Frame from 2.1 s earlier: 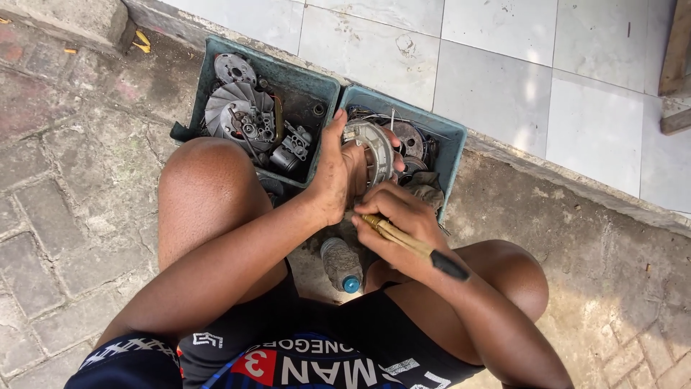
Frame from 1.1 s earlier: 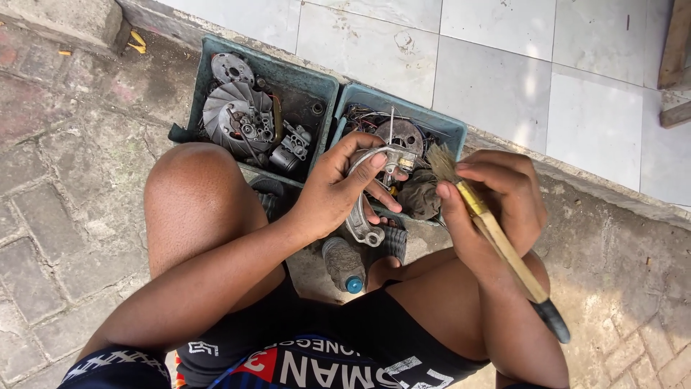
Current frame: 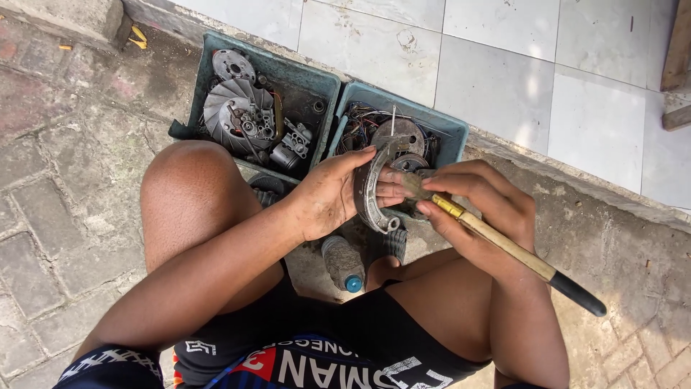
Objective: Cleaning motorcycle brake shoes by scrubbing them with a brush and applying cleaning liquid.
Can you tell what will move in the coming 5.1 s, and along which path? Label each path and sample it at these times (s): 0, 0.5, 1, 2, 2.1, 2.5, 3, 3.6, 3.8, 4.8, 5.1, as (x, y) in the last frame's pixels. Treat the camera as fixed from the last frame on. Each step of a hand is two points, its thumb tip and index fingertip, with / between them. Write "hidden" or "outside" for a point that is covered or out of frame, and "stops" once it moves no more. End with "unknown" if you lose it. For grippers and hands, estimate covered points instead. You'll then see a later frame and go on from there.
curved metal brake shoe: (367, 183) (365, 171) (385, 164) (400, 187) (394, 187) (384, 178) (337, 160) (341, 151) (340, 152) (333, 148) (335, 145)
wooden brush with black tip: (494, 238) (384, 278) (419, 265) (490, 259) (483, 247) (473, 245) (508, 221) (442, 223) (416, 230) (413, 226) (400, 230)
left hand: (374, 151)/(391, 168) (361, 148)/(380, 139) (369, 160)/(387, 129) (382, 193)/(404, 161) (376, 191)/(399, 159) (374, 172)/(393, 152) (319, 115)/(367, 126) (319, 110)/(352, 116) (307, 111)/(334, 132) stops
right hand: (422, 202)/(424, 183) (353, 226)/(354, 220) (384, 207)/(385, 198) (412, 212)/(409, 211) (416, 209)/(408, 212) (416, 206)/(407, 210) (436, 191)/(436, 174) (407, 197)/(407, 166) (375, 200)/(372, 183) (379, 195)/(376, 180) (371, 196)/(369, 182)

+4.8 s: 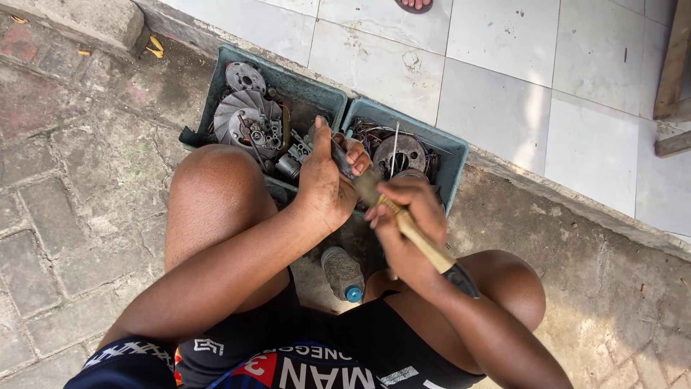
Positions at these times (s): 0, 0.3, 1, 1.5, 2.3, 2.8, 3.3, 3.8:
curved metal brake shoe: (341, 159) (343, 157) (371, 154) (382, 165) (379, 193) (377, 183) (387, 188) (381, 195)
wooden brush with black tip: (417, 236) (403, 240) (447, 243) (426, 246) (423, 231) (416, 245) (433, 238) (433, 232)
left hand: (317, 122)/(337, 144) (315, 120)/(338, 145) (376, 152)/(385, 150) (375, 162)/(384, 167) (368, 152)/(394, 210) (361, 137)/(394, 185) (360, 123)/(399, 184) (371, 147)/(401, 197)
right hand: (385, 205)/(383, 191) (377, 206)/(376, 193) (401, 215)/(400, 207) (390, 221)/(386, 214) (396, 188)/(390, 173) (374, 215)/(363, 214) (405, 202)/(390, 193) (404, 189)/(391, 183)

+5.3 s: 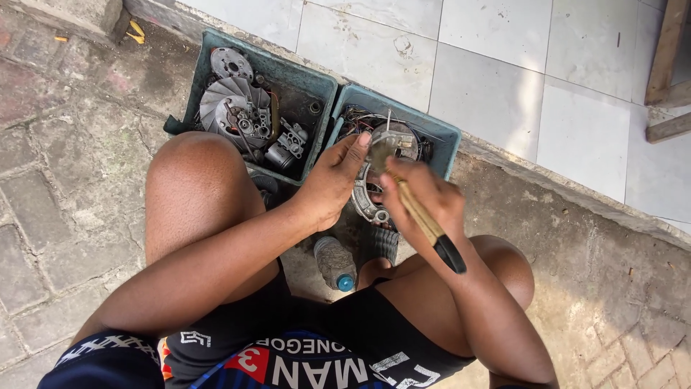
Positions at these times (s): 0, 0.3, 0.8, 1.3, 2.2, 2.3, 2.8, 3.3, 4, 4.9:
curved metal brake shoe: (364, 176) (366, 186) (367, 162) (364, 173) (363, 172) (368, 188) (365, 174) (364, 183) (360, 178) (353, 182)
wooden brush with black tip: (419, 212) (428, 208) (390, 231) (430, 191) (424, 209) (435, 201) (429, 203) (403, 216) (416, 207) (407, 202)
left hand: (364, 135)/(382, 154) (376, 142)/(390, 169) (364, 132)/(378, 159) (365, 138)/(380, 160) (363, 139)/(379, 155) (365, 150)/(376, 164) (363, 141)/(374, 160) (364, 142)/(373, 162) (354, 144)/(363, 161) (353, 140)/(362, 155)
right hand: (391, 178)/(388, 172) (399, 170)/(396, 155) (353, 210)/(354, 205) (415, 158)/(416, 149) (379, 192)/(372, 189) (392, 174)/(386, 166) (387, 188)/(380, 185) (373, 183)/(370, 171) (377, 186)/(371, 174) (369, 191)/(364, 189)

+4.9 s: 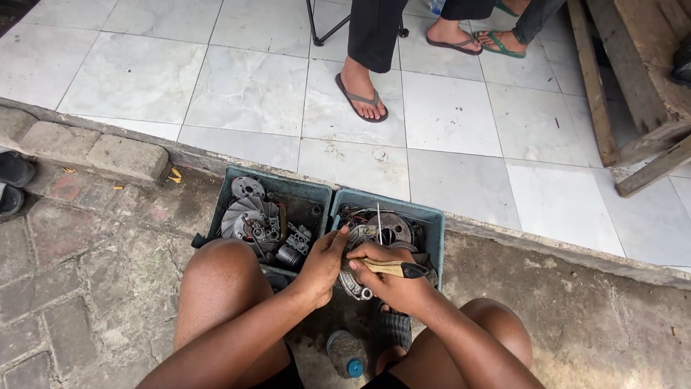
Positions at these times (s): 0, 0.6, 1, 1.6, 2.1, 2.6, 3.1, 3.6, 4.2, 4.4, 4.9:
curved metal brake shoe: (348, 263) (341, 249) (341, 246) (334, 234) (354, 232) (358, 230) (350, 231) (354, 225) (337, 231) stops
wooden brush with black tip: (384, 267) (378, 248) (383, 244) (368, 252) (399, 237) (406, 233) (392, 250) (393, 249) (386, 253) (392, 253) (375, 275)
left hand: (342, 227)/(353, 239) (339, 216)/(350, 224) (345, 213)/(351, 217) (328, 210)/(345, 221) (348, 224)/(356, 216) (356, 233)/(361, 217) (354, 230)/(361, 212) (341, 219)/(357, 209) (329, 208)/(346, 207) (327, 214)/(341, 215) (336, 212)/(353, 220)
right hand: (353, 262)/(349, 261) (355, 244)/(348, 241) (364, 232)/(356, 226) (344, 253)/(338, 259) (379, 220)/(368, 212) (386, 212)/(376, 208) (368, 230)/(358, 231) (374, 224)/(367, 215) (356, 237)/(351, 231) (359, 242)/(355, 232) (343, 253)/(336, 248)

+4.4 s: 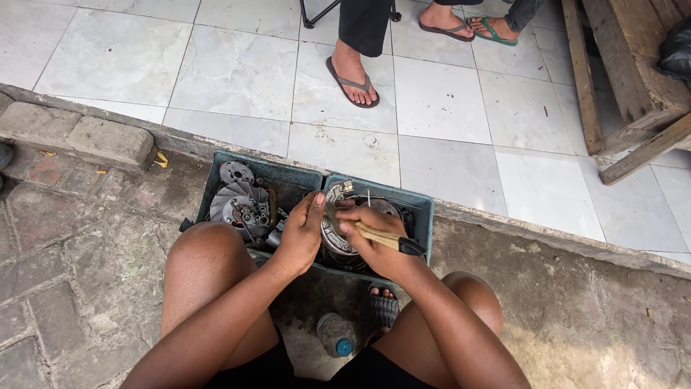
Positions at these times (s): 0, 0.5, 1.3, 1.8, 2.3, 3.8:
curved metal brake shoe: (327, 216) (330, 216) (325, 233) (327, 231) (332, 234) (323, 235)
wooden brush with black tip: (379, 237) (361, 259) (389, 235) (378, 243) (385, 248) (393, 242)
left hand: (315, 200)/(329, 201) (324, 198)/(341, 206) (325, 198)/(346, 205) (331, 193)/(353, 205) (334, 198)/(350, 217) (325, 198)/(345, 208)
right hand: (346, 226)/(342, 217) (330, 237)/(323, 232) (349, 221)/(341, 219) (347, 220)/(341, 209) (354, 215)/(351, 202) (363, 215)/(354, 203)

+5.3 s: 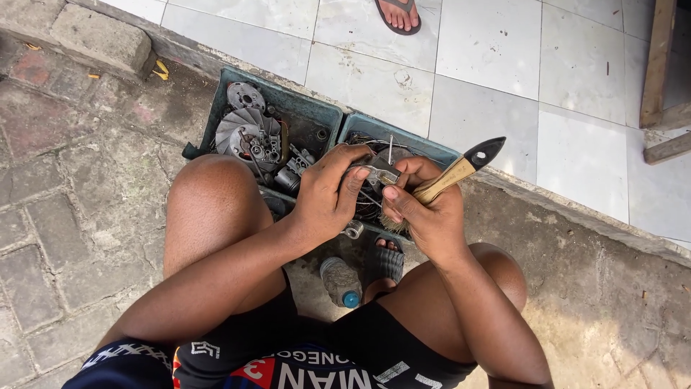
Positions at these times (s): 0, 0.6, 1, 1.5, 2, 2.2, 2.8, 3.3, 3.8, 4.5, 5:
curved metal brake shoe: (365, 182) (366, 178) (368, 189) (367, 188) (370, 188) (365, 176) (362, 186) (364, 216) (345, 160) (331, 144) (344, 146)
wooden brush with black tip: (443, 182) (450, 205) (434, 218) (433, 228) (432, 223) (437, 211) (433, 221) (418, 281) (457, 220) (421, 185) (414, 163)
left hand: (360, 161)/(374, 147) (366, 179)/(370, 156) (370, 195)/(378, 168) (373, 183)/(383, 163) (375, 179)/(385, 163) (368, 176)/(373, 154) (371, 200)/(372, 166) (356, 220)/(372, 211) (384, 216)/(387, 182) (380, 183)/(382, 170) (378, 185)/(376, 155)
right hand: (389, 190)/(398, 172) (400, 193)/(412, 177) (387, 213)/(412, 195) (385, 199)/(406, 195) (386, 199)/(411, 199) (397, 198)/(414, 183) (411, 190)/(404, 177) (409, 224)/(400, 208) (415, 193)/(404, 176) (392, 182)/(388, 166) (396, 166)/(387, 176)

